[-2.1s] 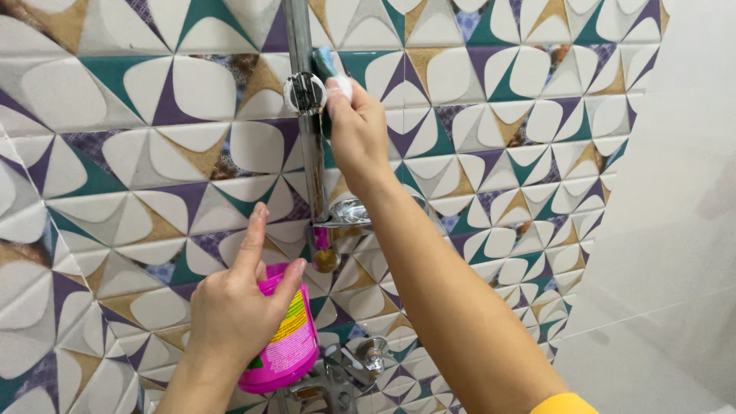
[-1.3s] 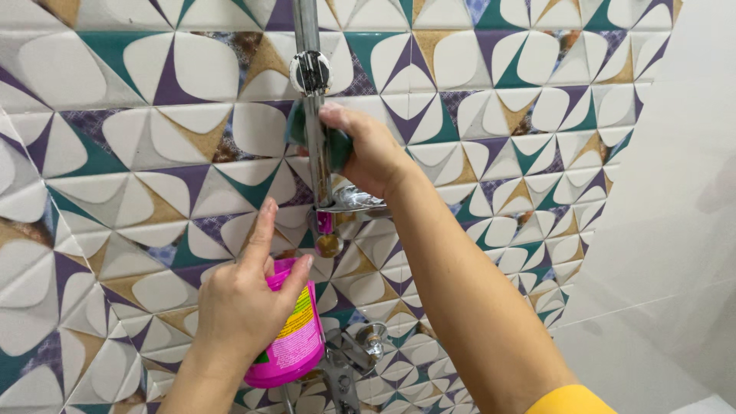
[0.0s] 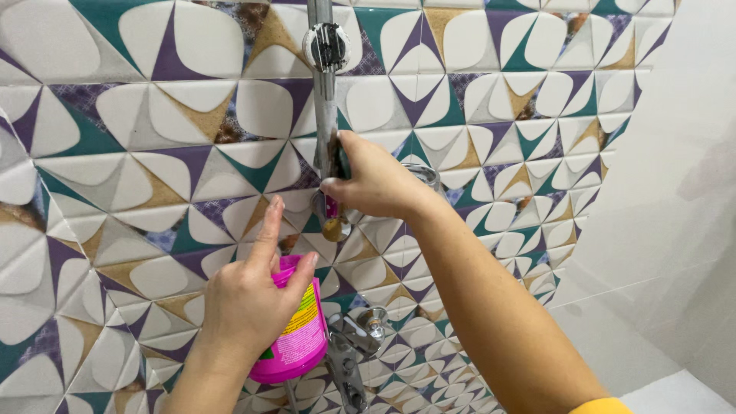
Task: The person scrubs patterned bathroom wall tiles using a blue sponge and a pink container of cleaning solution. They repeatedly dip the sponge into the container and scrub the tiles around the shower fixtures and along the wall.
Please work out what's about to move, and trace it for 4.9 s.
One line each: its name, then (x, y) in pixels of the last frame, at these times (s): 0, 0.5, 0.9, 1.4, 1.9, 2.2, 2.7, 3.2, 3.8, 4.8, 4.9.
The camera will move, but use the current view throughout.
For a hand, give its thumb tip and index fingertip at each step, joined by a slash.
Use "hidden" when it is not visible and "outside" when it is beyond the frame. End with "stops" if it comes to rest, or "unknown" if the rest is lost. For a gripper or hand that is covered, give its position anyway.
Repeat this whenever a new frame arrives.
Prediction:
blue and green sponge: (340, 159) (318, 174) (318, 163) (317, 104) (316, 171) (320, 126) (320, 143) (326, 217) (331, 249) (335, 269) (318, 257)
pink plastic container: (291, 319) (294, 323) (291, 324) (294, 324) (298, 326) (297, 327) (298, 327) (300, 336) (308, 333) (325, 345) (330, 335)
left hand: (313, 262)/(274, 197) (316, 266)/(278, 202) (314, 265)/(278, 203) (313, 265)/(279, 204) (320, 268)/(285, 207) (318, 270)/(282, 208) (321, 270)/(283, 212) (320, 278)/(284, 220) (329, 280)/(307, 225) (321, 284)/(315, 262) (297, 272)/(296, 252)
right hand: (328, 188)/(335, 159) (312, 191)/(348, 165) (303, 167)/(341, 151) (310, 112)/(347, 95) (310, 178)/(341, 159) (305, 131)/(350, 123) (314, 156)/(348, 145) (342, 236)/(353, 220) (347, 265)/(346, 240) (334, 355)/(342, 327) (337, 354)/(351, 326)

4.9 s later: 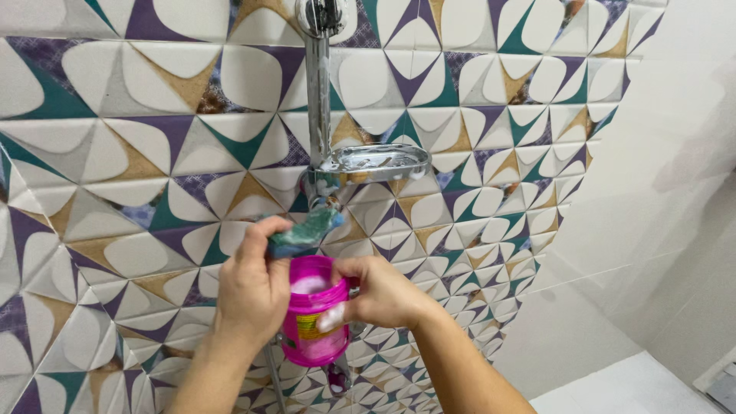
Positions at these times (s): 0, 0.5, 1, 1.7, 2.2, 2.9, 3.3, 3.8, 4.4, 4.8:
blue and green sponge: (305, 232) (277, 184) (285, 189) (293, 203) (301, 227) (321, 219) (320, 220) (317, 218) (300, 228) (255, 172)
pink plastic container: (315, 310) (337, 292) (352, 288) (351, 289) (358, 288) (366, 291) (370, 290) (372, 289) (361, 284) (363, 289)
left hand: (283, 247)/(282, 226) (269, 184)/(250, 174) (288, 195)/(295, 165) (295, 218)/(292, 193) (313, 241)/(302, 220) (301, 220)/(318, 201) (303, 227)/(318, 208) (301, 226)/(309, 197) (300, 244)/(292, 206) (264, 191)/(231, 148)
right hand: (322, 329)/(337, 302) (342, 311)/(351, 286) (353, 308)/(368, 287) (353, 308)/(374, 291) (358, 305)/(380, 292) (367, 309)/(391, 295) (369, 307)/(394, 294) (370, 308)/(394, 292) (358, 306)/(377, 282) (361, 311)/(391, 296)

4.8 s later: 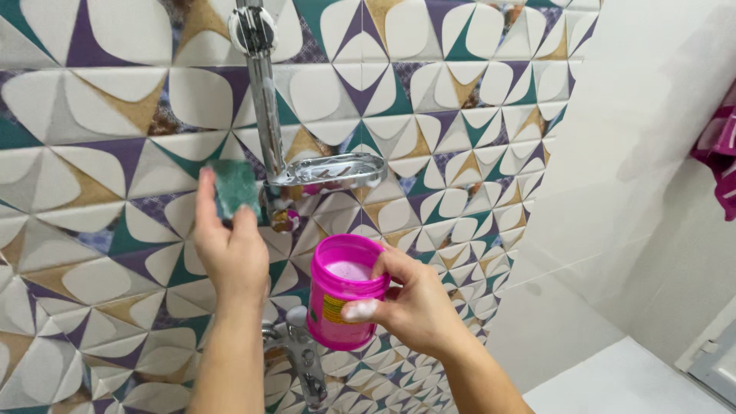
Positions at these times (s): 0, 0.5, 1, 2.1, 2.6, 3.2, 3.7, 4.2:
blue and green sponge: (233, 189) (250, 94) (260, 111) outside outside outside outside outside
pink plastic container: (346, 292) (349, 281) (338, 293) (417, 86) (412, 10) outside outside outside
left hand: (244, 206)/(208, 168) (260, 112)/(247, 62) (260, 125)/(259, 85) outside outside outside outside outside
right hand: (345, 313)/(373, 296) (353, 305)/(369, 278) (338, 320)/(372, 292) (412, 87)/(433, 68) (397, 15)/outside outside outside outside

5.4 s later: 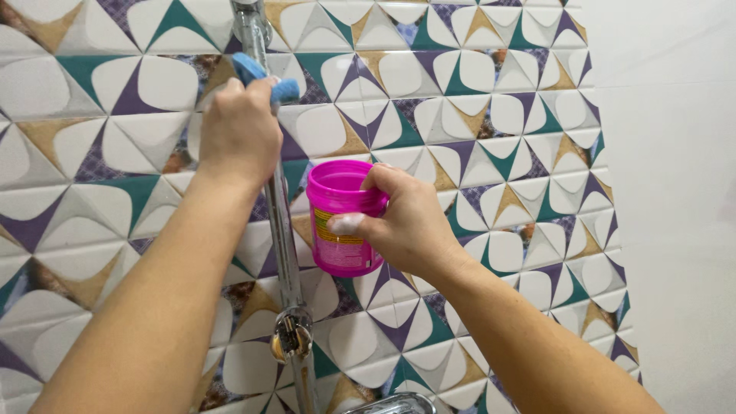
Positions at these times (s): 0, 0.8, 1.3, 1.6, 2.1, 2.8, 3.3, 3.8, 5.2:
blue and green sponge: (267, 83) (256, 1) (258, 89) (273, 88) (269, 14) (274, 93) outside (263, 82) (291, 138)
pink plastic container: (346, 219) (345, 209) (338, 212) (335, 215) (336, 213) (340, 209) (331, 207) (335, 206) (371, 257)
left hand: (269, 98)/(274, 77) (243, 14)/outside (253, 109)/(266, 91) (273, 97)/(280, 90) (264, 30)/(266, 26) (279, 106)/(284, 106) (244, 19)/outside (267, 99)/(273, 94) (285, 154)/(286, 142)
right hand: (334, 225)/(355, 199) (333, 212)/(343, 176) (327, 214)/(337, 179) (322, 218)/(338, 184) (322, 218)/(336, 182) (326, 211)/(335, 171) (323, 212)/(346, 189) (324, 209)/(339, 179) (355, 264)/(386, 238)

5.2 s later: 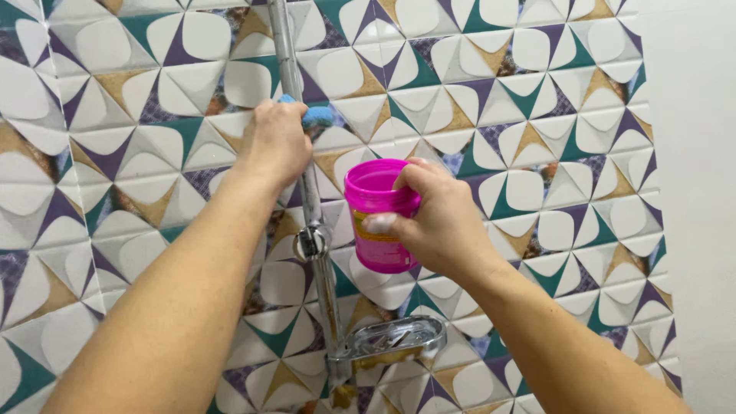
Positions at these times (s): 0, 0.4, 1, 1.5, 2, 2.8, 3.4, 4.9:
blue and green sponge: (311, 114) (277, 22) (303, 79) (273, 17) (266, 88) (388, 210) (429, 240) (387, 199)
pink plastic container: (383, 216) (387, 200) (401, 198) (389, 163) (399, 184) (409, 282) (417, 324) (404, 308)
left hand: (306, 129)/(307, 118) (261, 42)/(260, 32) (310, 114)/(295, 72) (286, 71)/(282, 38) (302, 157)/(285, 129) (392, 215)/(380, 214) (425, 237)/(412, 246) (388, 234)/(383, 244)
right hand: (368, 223)/(397, 198) (377, 216)/(400, 187) (391, 207)/(409, 183) (380, 167)/(400, 147) (391, 185)/(402, 159) (408, 294)/(421, 268) (412, 320)/(415, 285) (386, 232)/(385, 197)

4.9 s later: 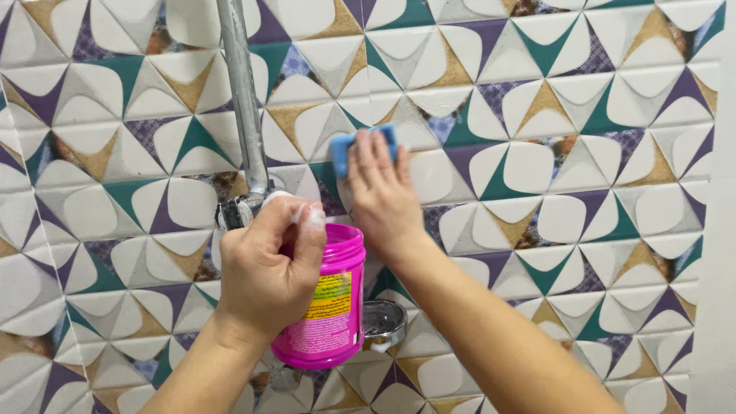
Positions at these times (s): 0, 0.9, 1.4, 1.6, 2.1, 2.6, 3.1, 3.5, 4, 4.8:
blue and green sponge: (361, 151) (312, 79) (451, 113) (543, 111) (366, 192) (464, 209) (438, 246) (423, 323) (401, 359) (653, 255)
pink plastic container: (323, 297) (323, 284) (322, 294) (325, 306) (330, 326) (317, 371) outside outside outside (458, 412)
left hand: (316, 209)/(313, 219) (324, 203)/(319, 213) (316, 214)/(313, 218) (316, 224)/(314, 231) (328, 248)/(323, 252) (313, 291)/(311, 296) (302, 336)/(300, 342) (305, 372)/(294, 389) (350, 397)/outside (448, 363)/(441, 370)
right hand: (357, 189)/(358, 148) (332, 102)/(311, 79) (459, 132)/(455, 111) (539, 129)/(544, 109) (374, 214)/(365, 198) (466, 227)/(466, 216) (439, 266)/(440, 255) (428, 353)/(420, 338) (413, 382)/(402, 365) (636, 268)/(653, 253)

